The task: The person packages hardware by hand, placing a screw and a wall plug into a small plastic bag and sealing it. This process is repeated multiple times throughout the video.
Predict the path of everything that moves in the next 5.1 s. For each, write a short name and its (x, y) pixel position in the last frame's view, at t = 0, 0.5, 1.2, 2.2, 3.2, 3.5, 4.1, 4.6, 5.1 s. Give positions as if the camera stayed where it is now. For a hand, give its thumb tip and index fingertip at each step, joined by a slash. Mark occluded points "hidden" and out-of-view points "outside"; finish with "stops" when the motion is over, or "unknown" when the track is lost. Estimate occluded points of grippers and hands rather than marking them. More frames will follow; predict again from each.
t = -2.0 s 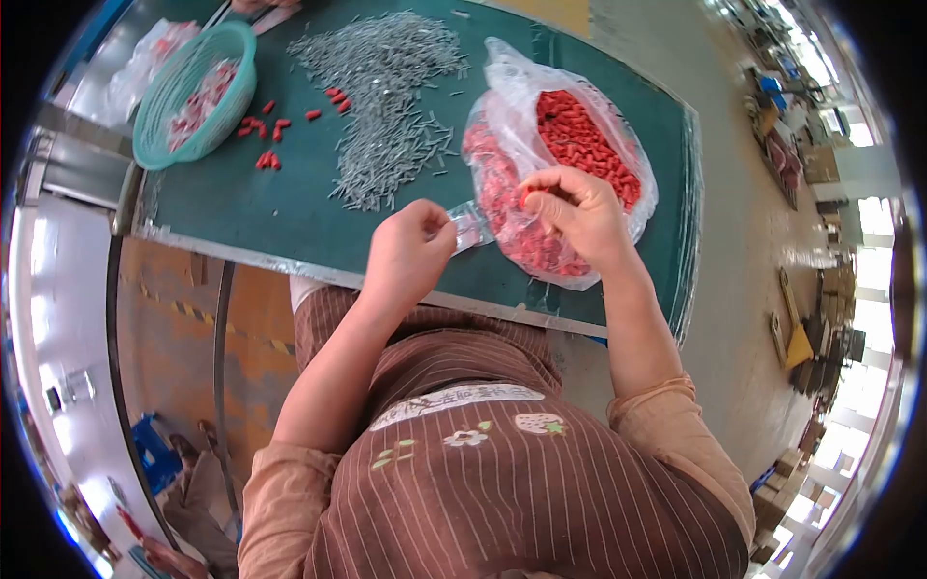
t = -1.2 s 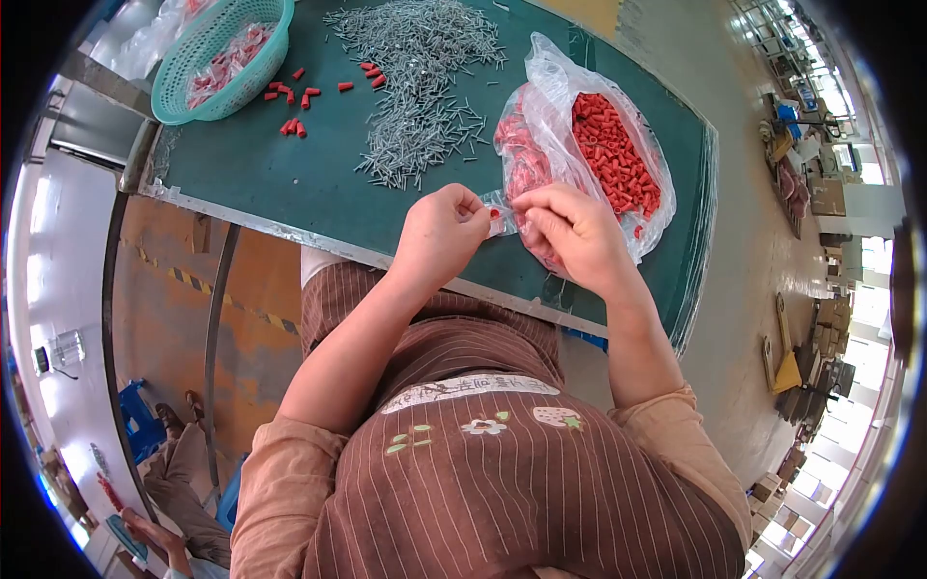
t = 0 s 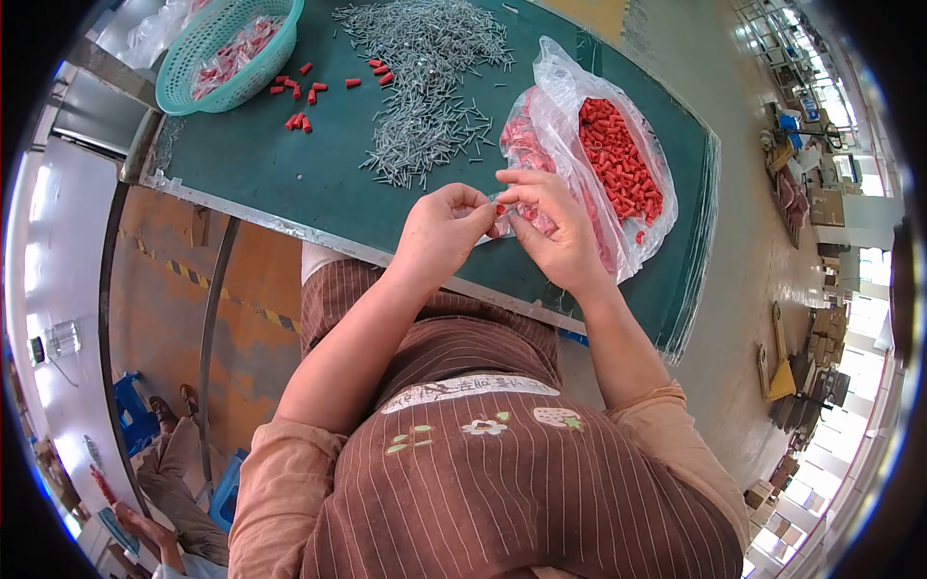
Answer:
small clear zip bag: (497, 217) (507, 225) (510, 223) (502, 206) (756, 263) hidden hidden hidden hidden
small clear zip bag: hidden hidden hidden hidden hidden hidden hidden (508, 224) (489, 234)
red plastic wall plugs: (500, 210) (504, 219) (509, 232) hidden hidden hidden hidden hidden hidden
left hand: (495, 209)/(489, 212) (505, 227)/(504, 221) (498, 225)/(498, 228) (483, 202)/(483, 204) (531, 235)/(538, 210) (546, 247)/(556, 237) (544, 241)/(540, 195) (505, 222)/(500, 198) (487, 199)/(483, 213)
right hand: (515, 220)/(508, 201) (522, 224)/(526, 213) (538, 219)/(538, 198) (524, 206)/(526, 178) (761, 274)/(764, 270) (751, 305)/(755, 299) (537, 242)/(531, 230) (530, 215)/(525, 219) (499, 220)/(486, 231)

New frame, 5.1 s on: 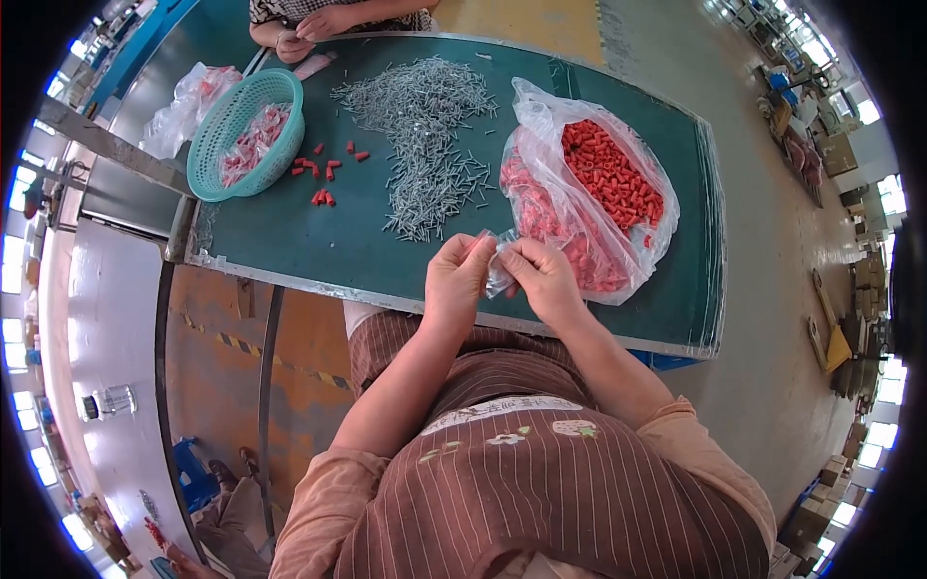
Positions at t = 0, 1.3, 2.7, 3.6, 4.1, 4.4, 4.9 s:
small clear zip bag: (497, 268) (476, 265) (501, 258) (541, 285) (542, 284) (533, 279) (537, 273)
left hand: (488, 238)/(489, 251) (464, 270)/(466, 270) (492, 277)/(487, 272) (541, 295)/(530, 291) (544, 297)/(533, 295) (539, 291)/(528, 289) (542, 279)/(527, 286)
right hand: (502, 254)/(495, 266) (499, 260)/(498, 261) (518, 248)/(513, 236) (558, 295)/(553, 285) (555, 293)/(552, 285) (548, 287)/(543, 276) (552, 280)/(547, 274)

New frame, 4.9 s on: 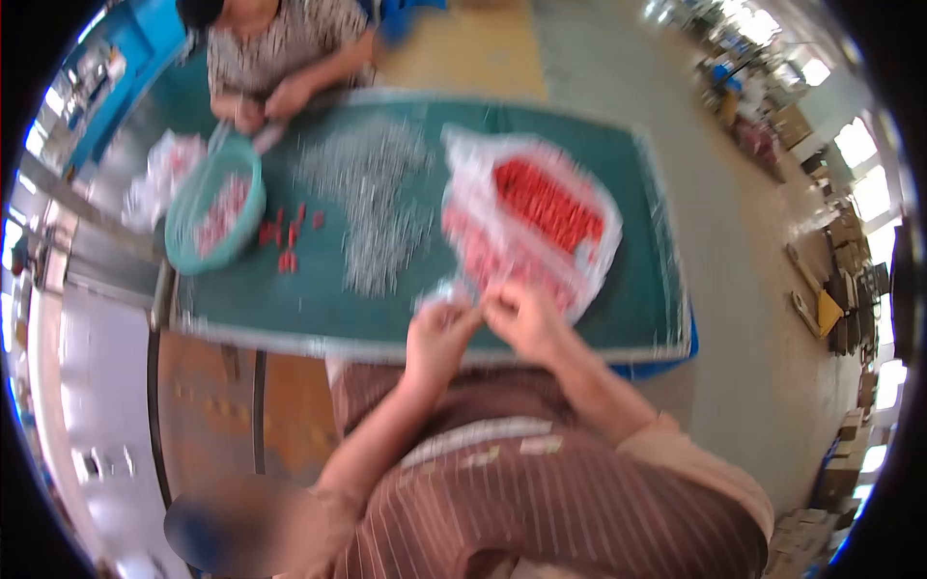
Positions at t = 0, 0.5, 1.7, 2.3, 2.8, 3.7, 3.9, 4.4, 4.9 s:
small clear zip bag: (475, 305) (435, 317) (401, 309) (420, 290) (436, 285) (375, 283) (357, 288) (366, 288) (397, 288)
small gray metal screw: hidden hidden (408, 244) (421, 285) (434, 280) hidden hidden hidden hidden
small gray metal screw: hidden hidden hidden hidden hidden hidden hidden (403, 262) (396, 280)
left hand: (481, 310)/(469, 319) (440, 320)/(437, 315) (394, 316)/(394, 317) (416, 285)/(409, 289) (435, 283)/(430, 287) (364, 283)/(362, 290) (344, 292)/(341, 296) (356, 289)/(352, 295) (398, 286)/(394, 292)
right hand: (488, 309)/(485, 305) (447, 321)/(443, 317) (410, 236)/(409, 234) (430, 281)/(426, 276) (443, 276)/(441, 275) (436, 271)/(435, 263) (423, 271)/(428, 264) (416, 266)/(416, 264) (403, 285)/(400, 276)

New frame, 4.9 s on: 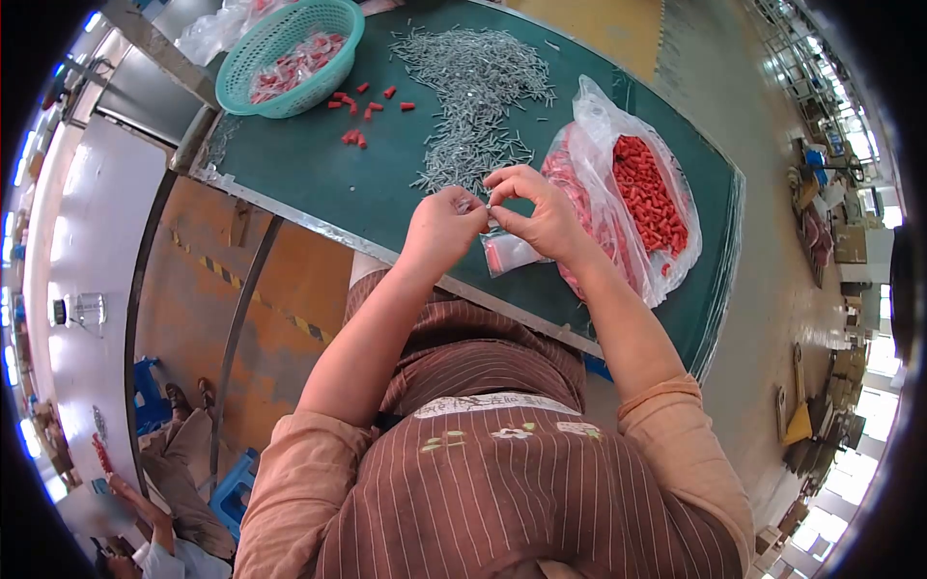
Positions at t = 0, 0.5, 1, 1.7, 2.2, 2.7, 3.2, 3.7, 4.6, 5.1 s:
small clear zip bag: (485, 214) (527, 231) (529, 242) (542, 231) (538, 235) (539, 233) (544, 244) (548, 251) (547, 259) (563, 263)
red plastic wall plugs: hidden hidden (623, 187) (563, 230) (540, 233) (543, 232) (545, 245) (548, 258) (552, 266) (564, 266)
small gray metal screw: (490, 206) (538, 226) hidden hidden hidden hidden hidden hidden hidden hidden
left hand: (486, 212)/(477, 216) (522, 230)/(516, 236) (531, 244)/(525, 248) (541, 228)/(530, 232) (538, 230)/(523, 234) (535, 232)/(526, 237) (550, 241)/(543, 245) (543, 249)/(539, 252) (544, 259)/(541, 267) (556, 261)/(553, 264)
right hand: (496, 215)/(496, 204) (541, 252)/(547, 244) (620, 194)/(624, 181) (564, 238)/(556, 222) (575, 237)/(567, 212) (553, 240)/(545, 217) (560, 253)/(559, 242) (580, 266)/(577, 252) (606, 268)/(611, 263) (578, 268)/(578, 265)

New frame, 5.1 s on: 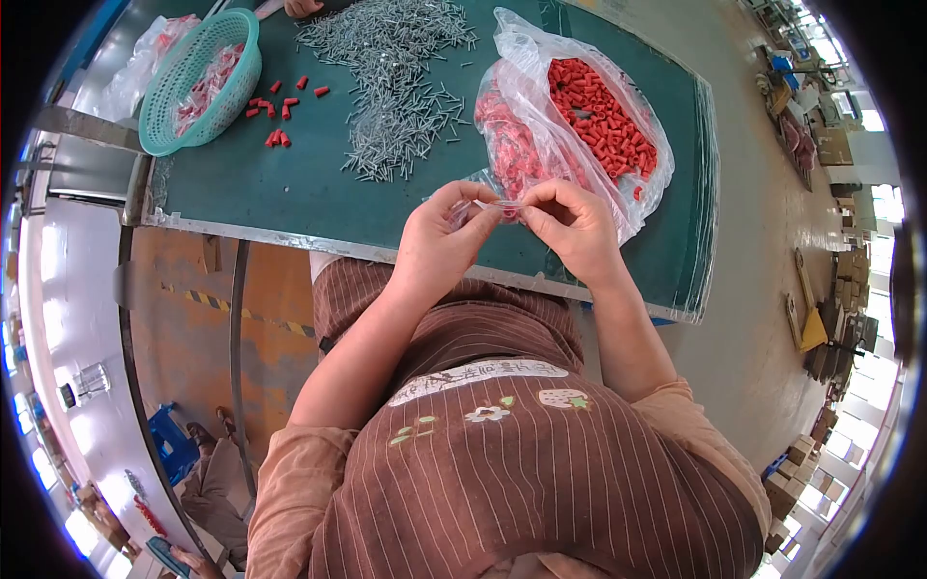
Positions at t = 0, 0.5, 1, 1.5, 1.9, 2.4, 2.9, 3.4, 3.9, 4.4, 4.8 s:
small clear zip bag: hidden hidden hidden hidden hidden (475, 202) (477, 198) (486, 198) (500, 216) (479, 195) (486, 192)
left hand: (496, 212)/(494, 215) (497, 210)/(497, 213) (500, 208)/(497, 204) (480, 182)/(490, 186) (461, 176)/(476, 164) (462, 194)/(466, 192) (455, 184)/(457, 196) (468, 196)/(468, 198) (482, 214)/(486, 211) (444, 197)/(461, 194) (480, 199)/(478, 196)
right hand: (525, 213)/(524, 210) (527, 213)/(526, 205) (539, 193)/(537, 190) (748, 196)/(748, 195) (464, 211)/(464, 192) (482, 191)/(487, 192) (488, 184)/(492, 186) (492, 188)/(489, 179) (508, 182)/(509, 186) (507, 183)/(506, 140) (501, 188)/(495, 148)

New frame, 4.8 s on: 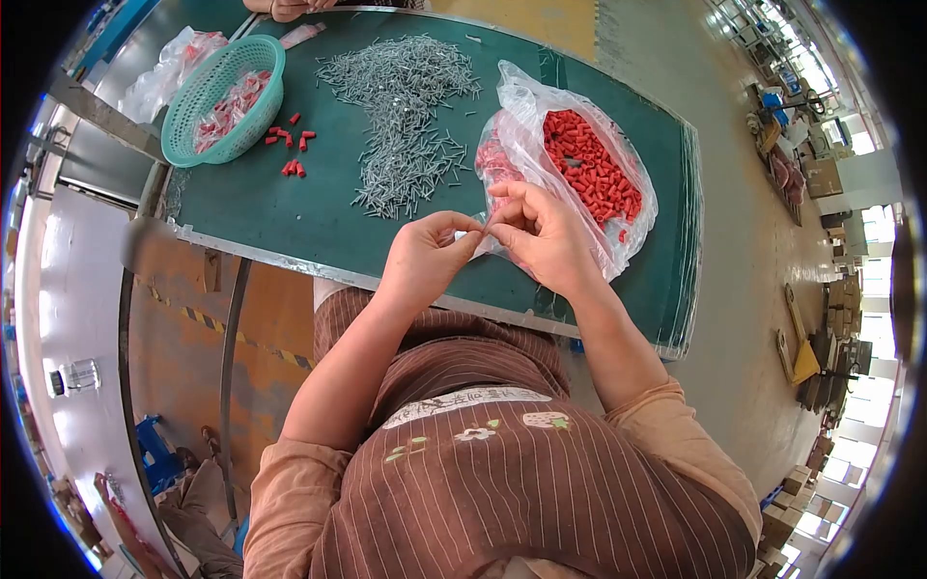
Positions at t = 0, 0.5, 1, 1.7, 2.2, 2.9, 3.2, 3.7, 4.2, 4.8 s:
small clear zip bag: (484, 232) (470, 230) (472, 235) (420, 244) (409, 241) (403, 240) (405, 240) (398, 238) (393, 239) (420, 220)
small gray metal screw: hidden hidden hidden hidden hidden (429, 186) hidden hidden hidden (422, 211)
left hand: (478, 238)/(476, 235) (474, 235)/(468, 241) (477, 244)/(468, 247) (410, 248)/(412, 252) (394, 244)/(394, 248) (390, 242)/(389, 246) (390, 241)/(389, 246) (384, 239)/(379, 245) (377, 241)/(375, 246) (420, 219)/(415, 221)
right hand: (496, 229)/(493, 192) (482, 235)/(486, 225) (485, 236)/(482, 234) (439, 237)/(439, 229) (431, 196)/(438, 189) (435, 189)/(438, 189) (419, 188)/(428, 186) (428, 183)/(433, 185) (430, 189)/(435, 186) (426, 225)/(424, 207)

